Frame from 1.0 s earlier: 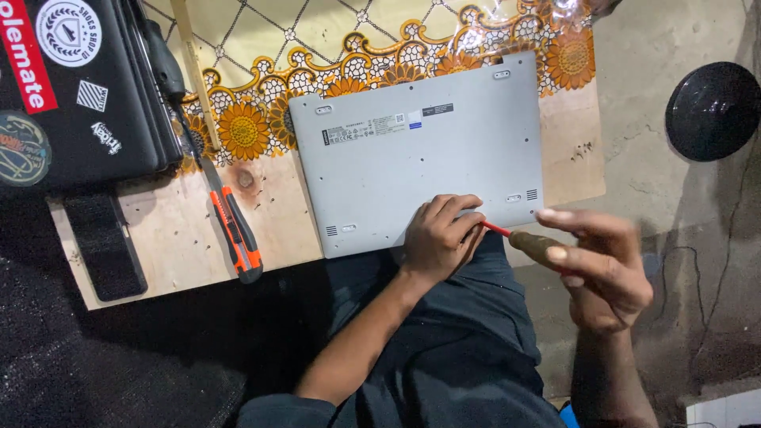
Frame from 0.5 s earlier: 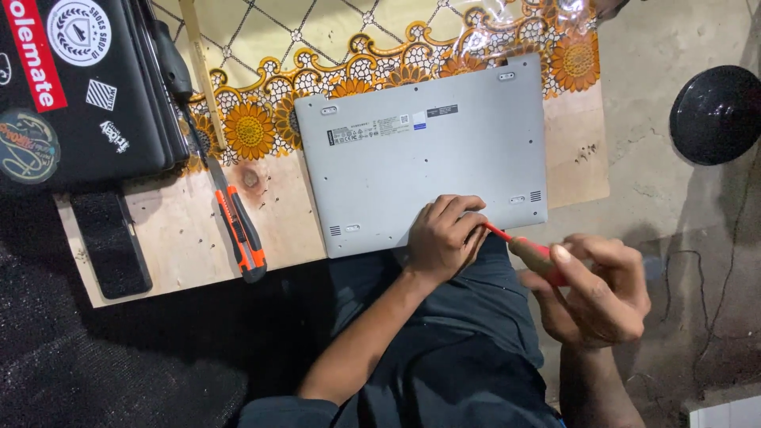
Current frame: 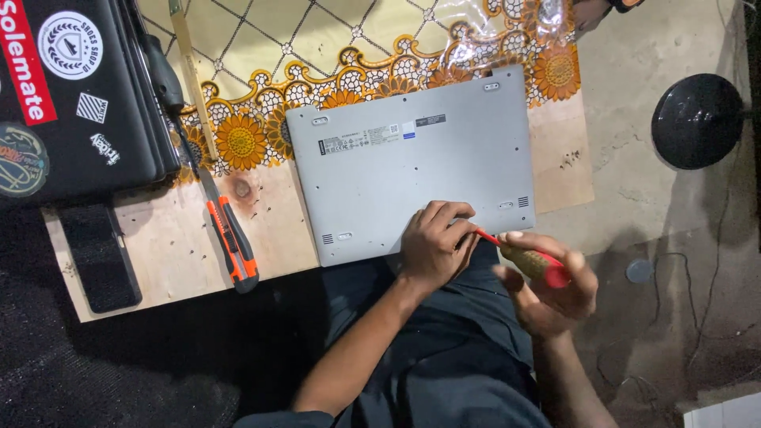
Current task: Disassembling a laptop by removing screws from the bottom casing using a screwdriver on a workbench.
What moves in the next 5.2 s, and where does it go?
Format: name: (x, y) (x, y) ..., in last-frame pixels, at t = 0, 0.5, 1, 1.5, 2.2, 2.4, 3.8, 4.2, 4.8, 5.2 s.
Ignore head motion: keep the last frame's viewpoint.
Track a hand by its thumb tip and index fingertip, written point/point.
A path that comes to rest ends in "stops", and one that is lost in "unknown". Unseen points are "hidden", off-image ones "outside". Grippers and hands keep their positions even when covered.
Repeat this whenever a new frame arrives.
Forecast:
red screwdriver with tan-wrapped handle: (524, 257) (511, 254) (514, 254) (532, 246) (534, 251) (540, 258) (571, 247) (607, 249) stops
left hand: (478, 226)/(472, 232) (477, 227)/(472, 232) (475, 226)/(471, 230) (480, 231)/(475, 225) (474, 230)/(474, 224) (474, 230)/(475, 225) (264, 226)/(270, 213) stops
right hand: (495, 268)/(566, 242) (485, 237)/(485, 235) (488, 266)/(489, 244) (490, 239)/(500, 228) (492, 239)/(507, 242) (495, 239)/(507, 232) (521, 242)/(565, 225) (556, 239)/(602, 227) (566, 236)/(600, 227) (567, 238)/(601, 229)

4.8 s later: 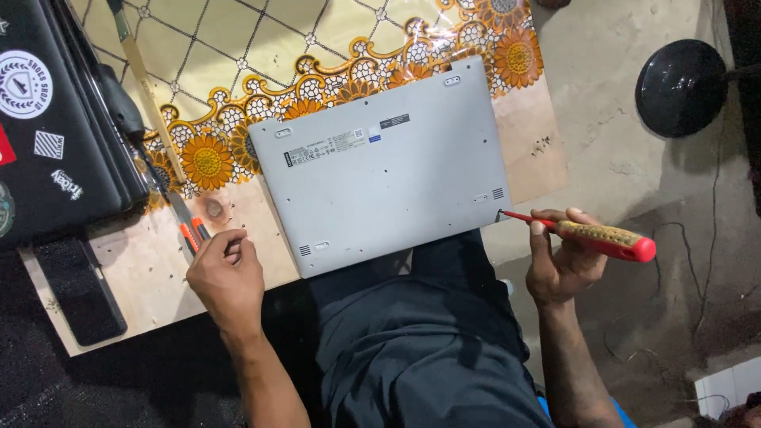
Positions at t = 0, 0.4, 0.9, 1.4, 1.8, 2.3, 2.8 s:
red screwdriver with tan-wrapped handle: (575, 232) (577, 236) (553, 241) (567, 244) (566, 246) (560, 243) (566, 238)
left hand: (243, 243)/(243, 233) (241, 243)/(241, 234) (443, 232)/(447, 223) (505, 213)/(509, 206) (500, 206)/(505, 210) (482, 220)/(490, 216) (482, 213)/(494, 211)
right hand: (537, 222)/(568, 210) (538, 224)/(570, 212) (515, 223)/(533, 220) (524, 227)/(522, 235) (564, 248)/(579, 229) (562, 247)/(567, 245) (566, 251)/(569, 247)

